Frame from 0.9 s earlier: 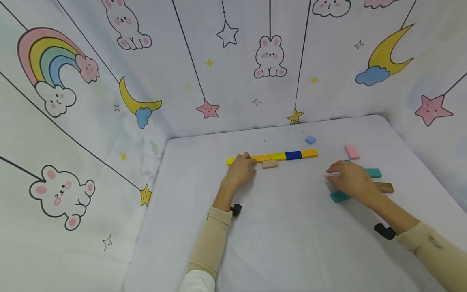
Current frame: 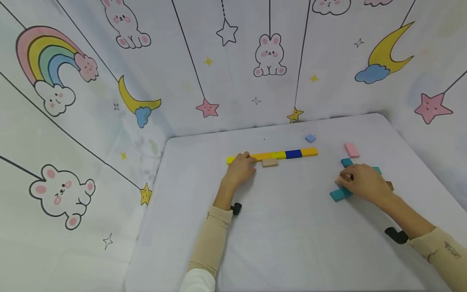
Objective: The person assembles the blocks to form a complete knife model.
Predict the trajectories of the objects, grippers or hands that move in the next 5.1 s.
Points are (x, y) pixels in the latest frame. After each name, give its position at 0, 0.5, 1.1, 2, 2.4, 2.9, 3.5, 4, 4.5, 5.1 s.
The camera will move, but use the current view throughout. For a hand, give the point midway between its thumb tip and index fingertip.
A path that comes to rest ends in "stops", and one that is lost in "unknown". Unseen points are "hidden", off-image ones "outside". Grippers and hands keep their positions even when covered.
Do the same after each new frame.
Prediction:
natural wood block: (340, 180) (337, 180) (322, 177) (309, 174) (302, 171) (297, 168) (290, 165) (286, 163) stops
right hand: (341, 178) (338, 177) (325, 178) (314, 173) (308, 170) (302, 168) (295, 165) (292, 163) stops

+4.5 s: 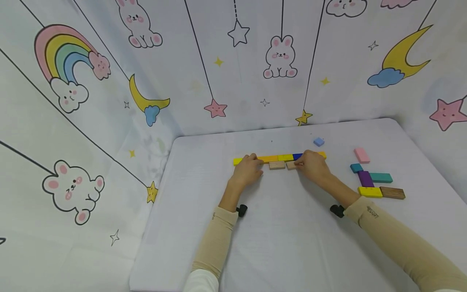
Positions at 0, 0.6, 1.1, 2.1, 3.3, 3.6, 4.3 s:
right hand: (299, 166) (297, 164) (297, 164) (318, 169) (352, 194) (356, 200) (356, 199)

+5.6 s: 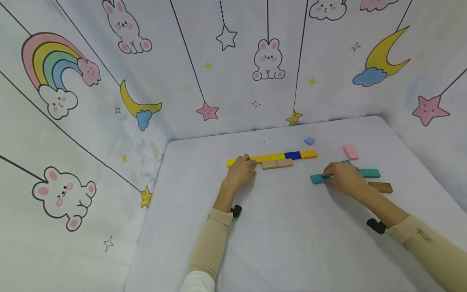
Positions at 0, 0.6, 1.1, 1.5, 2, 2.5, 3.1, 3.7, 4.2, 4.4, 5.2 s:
long teal block: (320, 178) (310, 169) (304, 165) (302, 163) (300, 162) stops
left hand: (257, 168) (258, 167) (258, 167) (263, 168) stops
right hand: (328, 179) (316, 168) (311, 165) (310, 163) (307, 162) (306, 161) (299, 159) (298, 160) stops

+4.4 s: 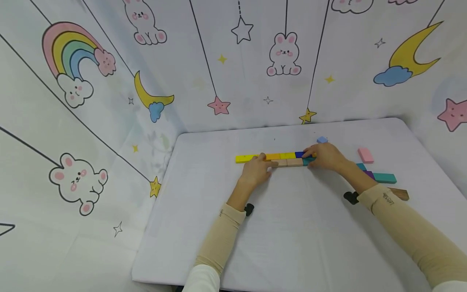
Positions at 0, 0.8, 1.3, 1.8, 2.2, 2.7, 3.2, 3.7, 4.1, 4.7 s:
small teal square block: (360, 166) (360, 166) (360, 166) (360, 166) (360, 166) (359, 167) (354, 167) (344, 167) (335, 165) (326, 164)
right hand: (308, 162) (308, 162) (322, 161) (343, 158) (362, 159) (364, 168) (358, 169) (347, 168) (338, 166) (330, 164)

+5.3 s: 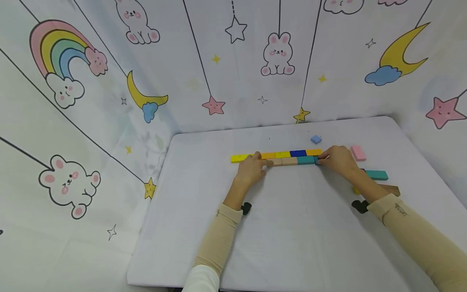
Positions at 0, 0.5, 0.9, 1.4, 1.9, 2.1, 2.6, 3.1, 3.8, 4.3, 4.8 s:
pink block: (358, 152) (358, 152) (358, 152) (358, 152) (358, 152) (358, 152) (356, 151) (350, 154) (339, 164) (330, 169) (322, 172)
right hand: (321, 160) (320, 159) (320, 158) (326, 155) (350, 152) (357, 151) (363, 153) (359, 157) (347, 166) (337, 171) (329, 172)

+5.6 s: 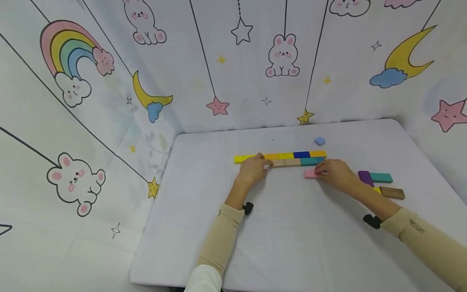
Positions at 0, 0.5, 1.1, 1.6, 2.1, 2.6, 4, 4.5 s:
pink block: (312, 174) (301, 174) (292, 173) (285, 172) (280, 172) stops
right hand: (318, 176) (308, 175) (299, 176) (291, 175) (286, 173) (283, 173) (303, 171) (335, 173)

